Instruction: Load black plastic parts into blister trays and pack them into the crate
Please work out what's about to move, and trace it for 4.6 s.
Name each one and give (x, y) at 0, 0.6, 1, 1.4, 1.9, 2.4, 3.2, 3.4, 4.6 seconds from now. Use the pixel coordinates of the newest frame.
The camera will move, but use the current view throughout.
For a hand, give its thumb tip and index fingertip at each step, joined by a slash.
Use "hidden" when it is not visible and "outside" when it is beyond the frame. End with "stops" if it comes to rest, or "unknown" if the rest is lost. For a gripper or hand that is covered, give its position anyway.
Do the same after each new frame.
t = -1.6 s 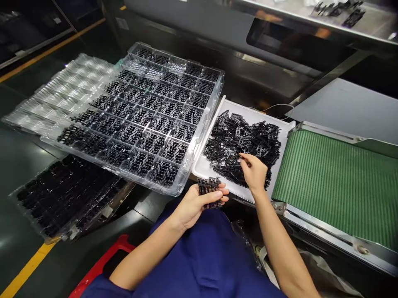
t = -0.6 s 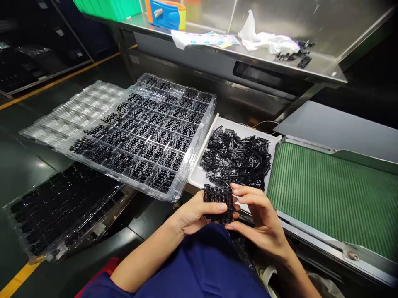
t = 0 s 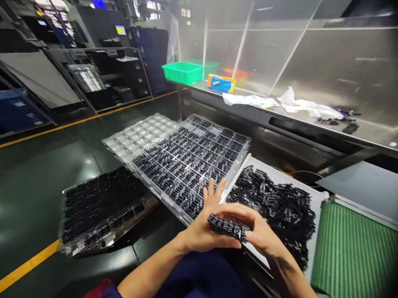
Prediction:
stack of black plastic parts: (228, 227) (194, 159) (209, 130) (213, 130) hidden hidden hidden hidden hidden
left hand: (244, 250)/(243, 211) (192, 158)/(191, 144) (204, 124)/(202, 121) (214, 127)/(215, 125) (219, 130)/(220, 125) unknown
right hand: (242, 237)/(223, 215) (199, 153)/(190, 158) (212, 125)/(215, 123) (211, 133)/(212, 128) (217, 141)/(227, 129) outside unknown

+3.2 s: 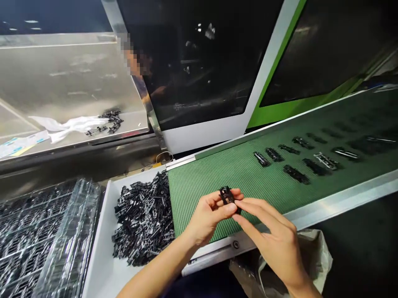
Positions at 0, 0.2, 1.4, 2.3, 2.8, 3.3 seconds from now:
stack of black plastic parts: (228, 198) (218, 203) (229, 253) (243, 230) (254, 246) (250, 253)
long black plastic part: (296, 174) (296, 174) (296, 174) (294, 184) (324, 236) hidden
left hand: (239, 206)/(239, 192) (230, 211)/(227, 195) (238, 258)/(238, 247) (248, 227)/(252, 226) (259, 245)/(262, 242) (255, 249)/(257, 247)
right hand: (239, 213)/(236, 205) (231, 220)/(226, 208) (246, 238)/(237, 203) (297, 189)/(297, 187) (335, 247)/(325, 229) (364, 239)/(369, 238)

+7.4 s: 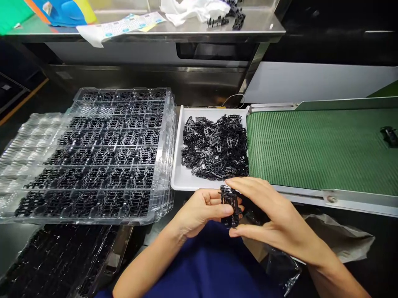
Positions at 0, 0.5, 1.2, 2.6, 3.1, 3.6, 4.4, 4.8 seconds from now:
stack of black plastic parts: (229, 206) (274, 196) (324, 172) (197, 213) (186, 202) (190, 203) (188, 222) (174, 215)
small black plastic part: (389, 137) (389, 137) (353, 150) hidden hidden hidden hidden hidden
left hand: (236, 211)/(241, 200) (287, 198)/(283, 194) (343, 170)/(324, 165) (204, 211)/(209, 207) (190, 197)/(197, 195) (193, 202)/(204, 195) (192, 225)/(202, 216) (177, 209)/(185, 204)
right hand: (232, 231)/(227, 184) (271, 229)/(265, 175) outside (211, 186)/(209, 180) (196, 158)/(196, 159) (202, 215)/(197, 209) (195, 175)/(196, 175) (187, 178)/(185, 179)

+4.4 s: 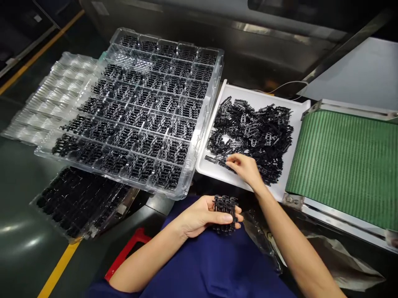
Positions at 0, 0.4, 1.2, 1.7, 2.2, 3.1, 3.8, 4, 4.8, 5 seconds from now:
stack of black plastic parts: (225, 214) (207, 201) (239, 217) (232, 215) (231, 212) (224, 203) (214, 208) (214, 207) (225, 191) (232, 196)
left hand: (235, 221)/(239, 211) (214, 196)/(218, 192) (247, 221)/(253, 209) (245, 222)/(249, 208) (245, 222)/(250, 207) (242, 221)/(241, 207) (225, 224)/(226, 213) (226, 223)/(226, 209) (234, 183)/(240, 181) (240, 190)/(242, 185)
right hand: (225, 163)/(226, 163) (220, 164)/(217, 164) (243, 251)/(267, 194) (235, 246)/(252, 195) (235, 239)/(250, 193) (236, 204)/(232, 197) (232, 160)/(230, 163) (214, 155)/(217, 154) (258, 167)/(256, 162) (251, 204)/(250, 203)

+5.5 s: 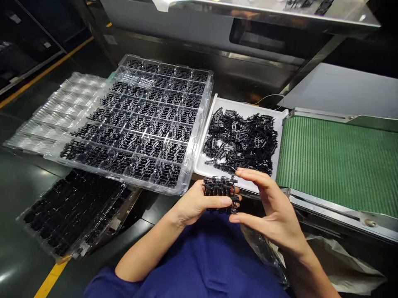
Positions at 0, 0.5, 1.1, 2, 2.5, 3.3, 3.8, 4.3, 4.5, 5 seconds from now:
stack of black plastic parts: (220, 194) (212, 197) (200, 185) (159, 157) (139, 80) hidden hidden hidden hidden hidden
left hand: (235, 201)/(236, 190) (225, 204)/(228, 193) (217, 199)/(219, 182) (170, 161)/(166, 132) (75, 88)/(95, 89) (24, 95)/(47, 85) unknown
right hand: (231, 214)/(241, 180) (224, 220)/(235, 177) (218, 183)/(223, 170) (158, 151)/(154, 157) (131, 77)/(137, 74) (134, 77)/(145, 62) outside outside outside outside

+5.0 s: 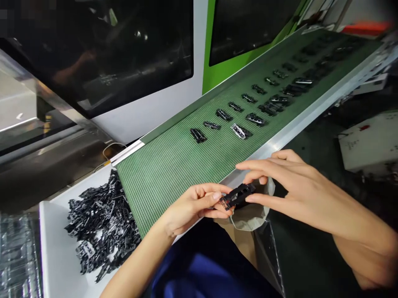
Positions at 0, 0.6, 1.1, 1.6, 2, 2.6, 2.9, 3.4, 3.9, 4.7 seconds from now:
long slotted black plastic part: (240, 131) (240, 132) (214, 171) outside outside outside outside hidden hidden hidden
small slotted black plastic part: hidden hidden hidden outside outside outside outside outside (174, 238) (146, 197)
small black plastic part: (198, 135) (198, 135) (198, 135) (198, 135) (198, 135) (198, 135) (198, 135) (198, 135) (198, 135) (169, 162)
left hand: (226, 196)/(233, 193) (211, 186)/(218, 186) (196, 198)/(184, 160) outside outside outside outside outside (173, 250)/(191, 236) (145, 195)/(152, 187)
right hand: (249, 195)/(238, 171) (243, 134)/(249, 132) (213, 176)/(217, 175) outside/(114, 276) outside outside outside (235, 231)/(242, 226) (181, 250)/(156, 220) (168, 168)/(169, 164)

